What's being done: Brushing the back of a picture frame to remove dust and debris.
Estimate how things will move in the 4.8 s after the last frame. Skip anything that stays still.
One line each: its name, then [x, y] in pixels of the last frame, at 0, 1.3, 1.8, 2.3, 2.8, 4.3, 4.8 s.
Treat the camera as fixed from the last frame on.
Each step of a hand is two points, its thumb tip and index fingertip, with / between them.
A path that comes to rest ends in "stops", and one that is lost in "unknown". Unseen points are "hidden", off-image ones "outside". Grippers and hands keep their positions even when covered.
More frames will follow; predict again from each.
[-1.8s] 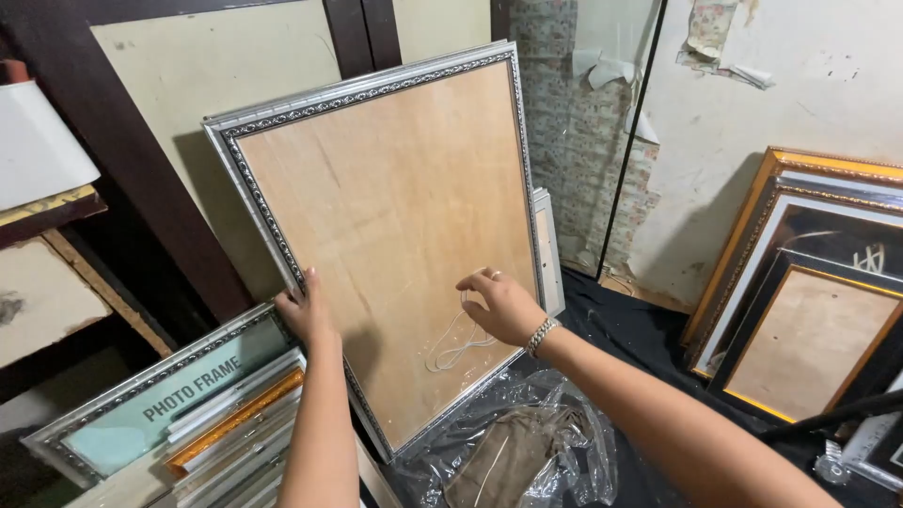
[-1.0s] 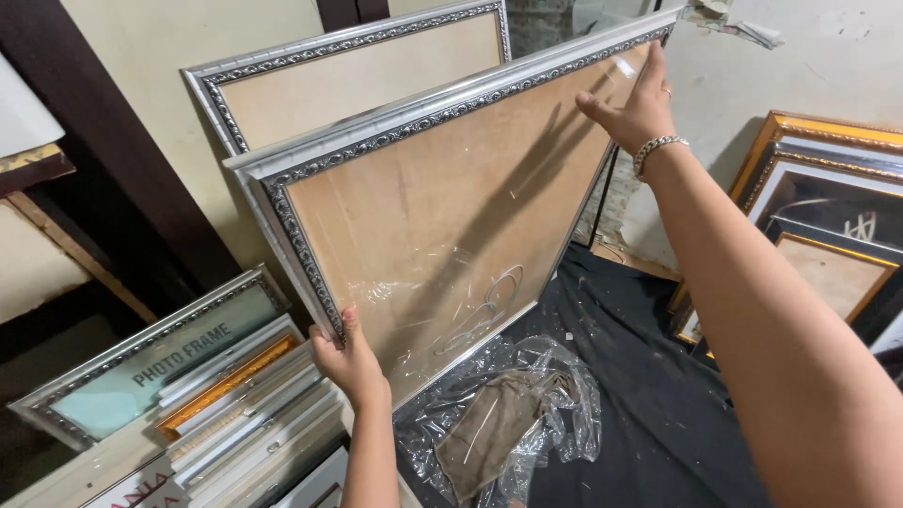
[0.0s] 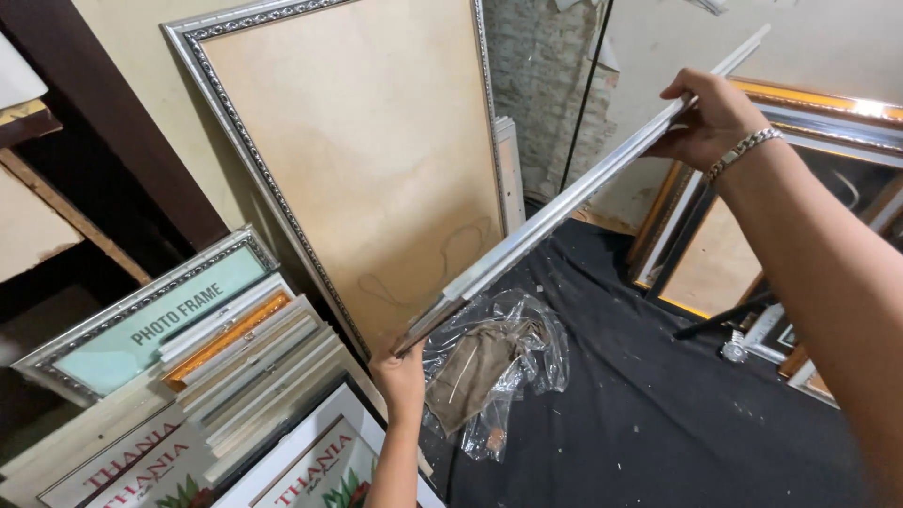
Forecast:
large ornate silver picture frame: [543, 233] [646, 311] [580, 283] [525, 319] [636, 415] [687, 481] [684, 482]
left hand: [422, 333]/[414, 337] [597, 465]/[581, 450] [533, 391]/[519, 400] [523, 407]/[488, 411] [572, 476]/[546, 467] outside outside
right hand: [669, 96]/[683, 99] [894, 53]/[878, 83] [595, 503]/outside outside outside outside outside

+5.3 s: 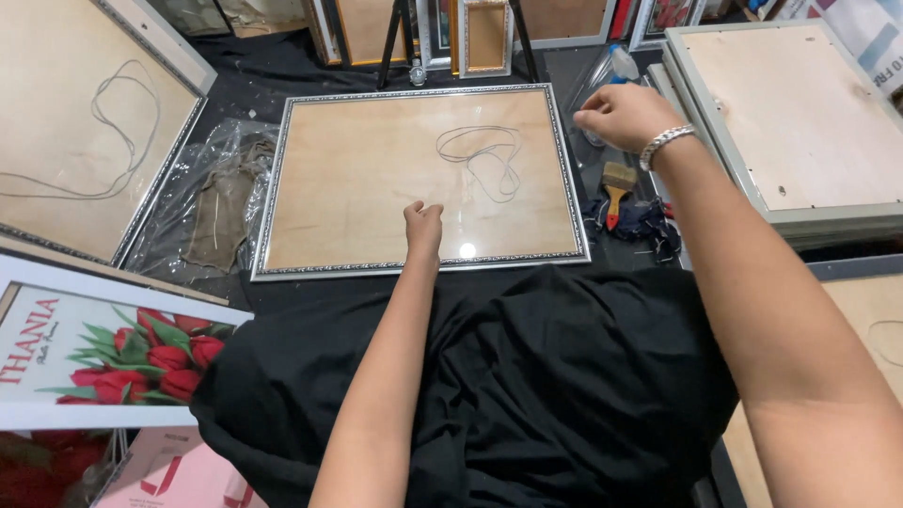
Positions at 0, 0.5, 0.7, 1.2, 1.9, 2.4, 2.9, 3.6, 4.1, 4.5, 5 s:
wide paintbrush with red-tipped handle: [617, 188] [617, 188] [617, 188] [615, 189] [638, 193] [574, 182] [549, 195] [493, 217] [491, 214] [486, 225] [439, 235]
left hand: [439, 210]/[418, 210] [417, 239]/[406, 235] [428, 262]/[425, 246] [443, 255]/[449, 250] [517, 255]/[521, 257] [573, 287]/[556, 299] [470, 269]/[469, 254] [450, 265]/[445, 266] [451, 263]/[447, 267] [454, 271]/[448, 264] [355, 239]/[352, 237]
right hand: [573, 125]/[579, 120] [541, 184]/[544, 189] [549, 215]/[550, 221] [603, 205]/[634, 216] [648, 194]/[659, 189] [590, 178]/[597, 169] [544, 198]/[548, 200] [498, 211]/[501, 217] [499, 200]/[500, 207] [489, 217]/[492, 224] [447, 226]/[452, 234]

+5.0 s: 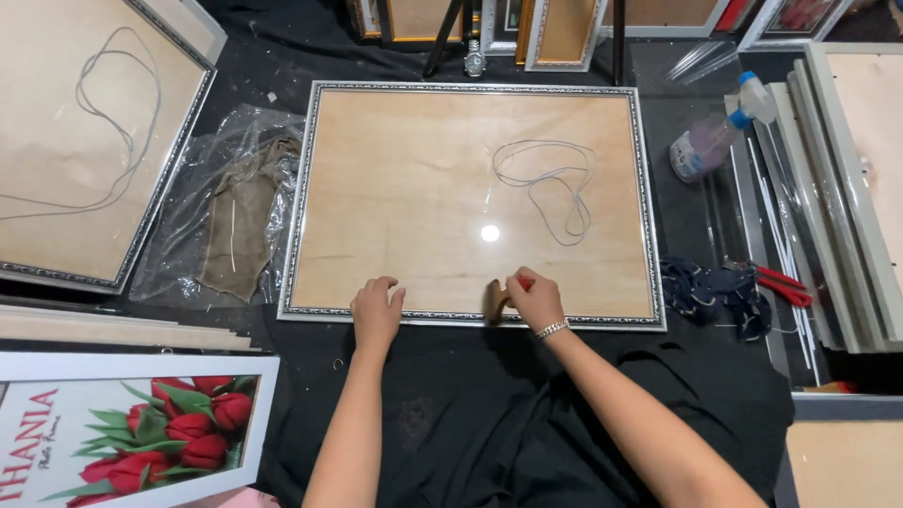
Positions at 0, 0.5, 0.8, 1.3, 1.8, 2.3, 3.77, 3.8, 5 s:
wide paintbrush with red-tipped handle: [502, 296] [457, 291] [505, 282] [478, 273] [437, 298] [436, 296] [284, 262] [302, 265] [329, 314]
left hand: [403, 289]/[397, 283] [341, 272]/[338, 267] [409, 275]/[407, 267] [406, 289]/[394, 277] [338, 294]/[325, 292] [347, 290]/[337, 286] [250, 327]/[253, 325] [248, 328]/[251, 326] [258, 320]/[266, 312]
right hand: [511, 284]/[514, 289] [454, 282]/[461, 291] [511, 267]/[515, 273] [497, 259]/[498, 264] [439, 293]/[445, 298] [436, 282]/[443, 285] [269, 256]/[279, 251] [277, 260]/[290, 254] [332, 316]/[339, 312]

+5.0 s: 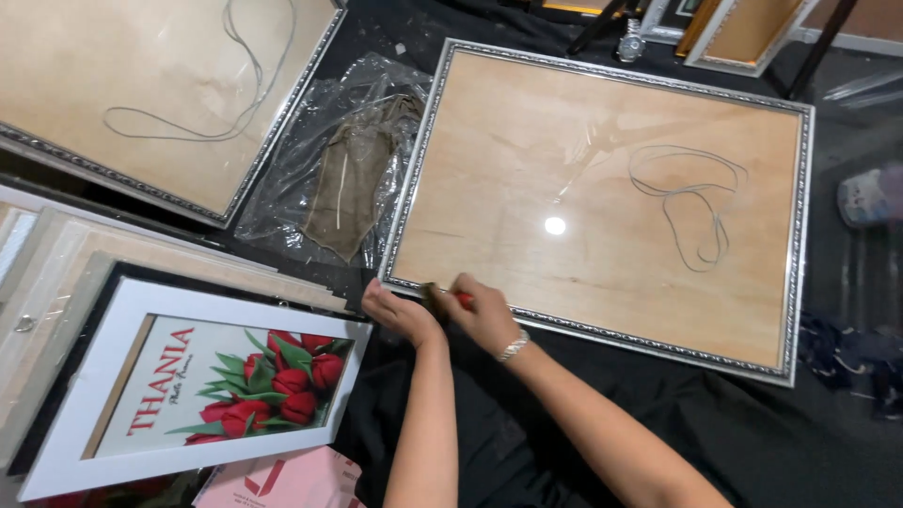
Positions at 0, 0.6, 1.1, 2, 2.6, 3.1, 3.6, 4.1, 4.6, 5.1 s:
wide paintbrush with red-tipped handle: [443, 299] [703, 343] [805, 360] [695, 334] [647, 322] [617, 314] [693, 317] [482, 253] [411, 246] [397, 268]
left hand: [371, 291]/[376, 282] [450, 258]/[444, 254] [555, 292]/[554, 278] [551, 296]/[553, 286] [539, 292]/[542, 284] [520, 284]/[520, 275] [446, 254]/[445, 249] [377, 277]/[375, 272] [353, 290]/[358, 283] [365, 281]/[367, 276]
right hand: [447, 302]/[453, 299] [687, 352]/[694, 347] [814, 355]/[821, 350] [698, 324]/[703, 327] [661, 319]/[664, 318] [624, 306]/[628, 311] [702, 293]/[708, 292] [479, 236]/[492, 234] [395, 239]/[407, 235] [400, 271]/[403, 267]

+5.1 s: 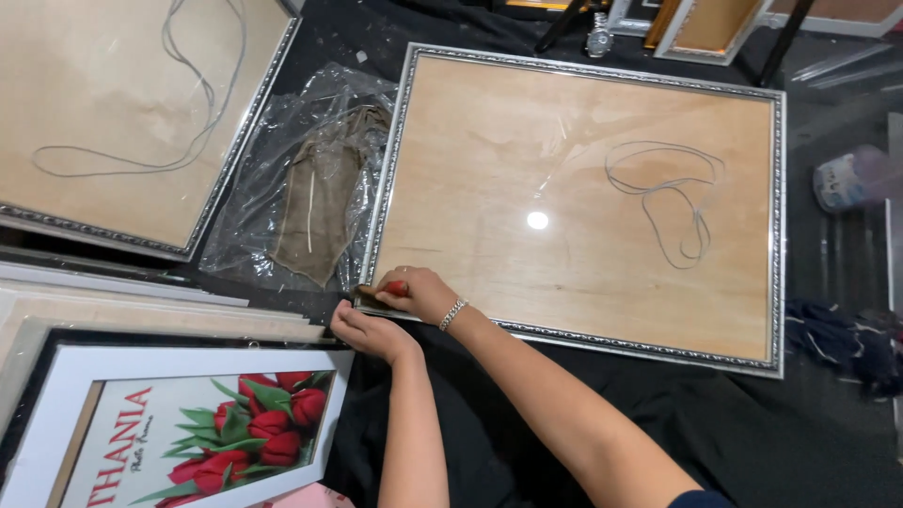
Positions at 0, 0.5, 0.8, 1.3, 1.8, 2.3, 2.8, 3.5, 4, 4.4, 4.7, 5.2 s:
wide paintbrush with red-tipped handle: [375, 292] [703, 327] [723, 330] [793, 328] [787, 308] [780, 210] [777, 195] [781, 121] [766, 84] [805, 84] [794, 84] [670, 87]
left hand: [341, 310]/[344, 302] [401, 277]/[397, 273] [560, 299]/[558, 285] [564, 323]/[568, 311] [587, 323]/[574, 296] [608, 309]/[595, 281] [605, 311]/[593, 281] [610, 282]/[605, 248] [639, 237]/[638, 184] stops
right hand: [378, 295]/[381, 290] [712, 317]/[711, 313] [751, 317]/[750, 318] [802, 320]/[804, 323] [796, 289]/[798, 295] [781, 183]/[790, 194] [775, 161]/[782, 172] [776, 114]/[780, 118] [775, 81]/[778, 76] [800, 87]/[797, 85] [770, 85]/[769, 83] [688, 87]/[687, 85]

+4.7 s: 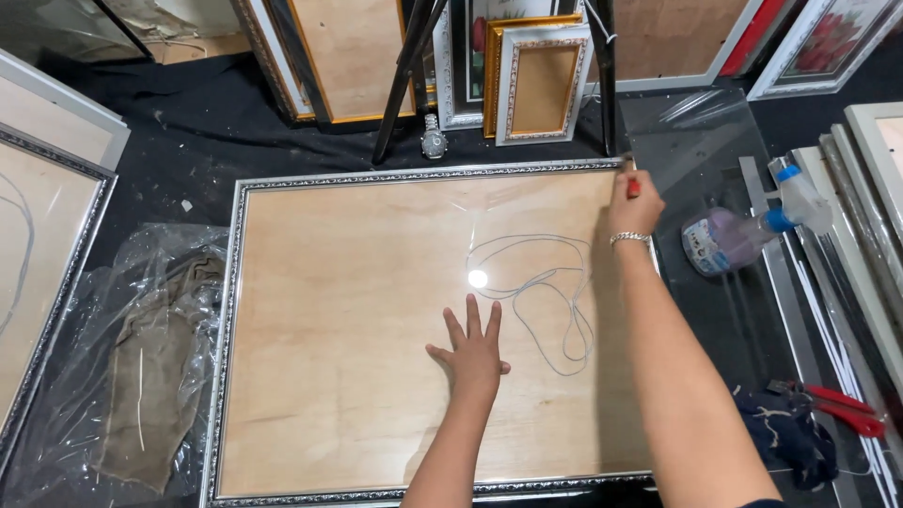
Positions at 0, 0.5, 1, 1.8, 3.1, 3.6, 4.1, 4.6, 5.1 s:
wide paintbrush with red-tipped handle: [631, 175] [510, 196] [506, 192] [516, 182] [608, 212] [613, 234] [643, 268] [609, 315] [588, 363]
left hand: [507, 370]/[496, 307] [506, 370]/[496, 307] [495, 368]/[490, 315] [492, 368]/[491, 312] [508, 371]/[499, 314] [445, 399]/[419, 344] [439, 411]/[420, 350] [437, 412]/[418, 351] [392, 431]/[363, 384]
right hand: [609, 179]/[608, 175] [528, 194]/[527, 192] [505, 198]/[506, 192] [528, 191]/[533, 191] [583, 229]/[586, 215] [588, 248]/[586, 235] [600, 287]/[607, 268] [575, 341]/[574, 326] [558, 380]/[564, 364]

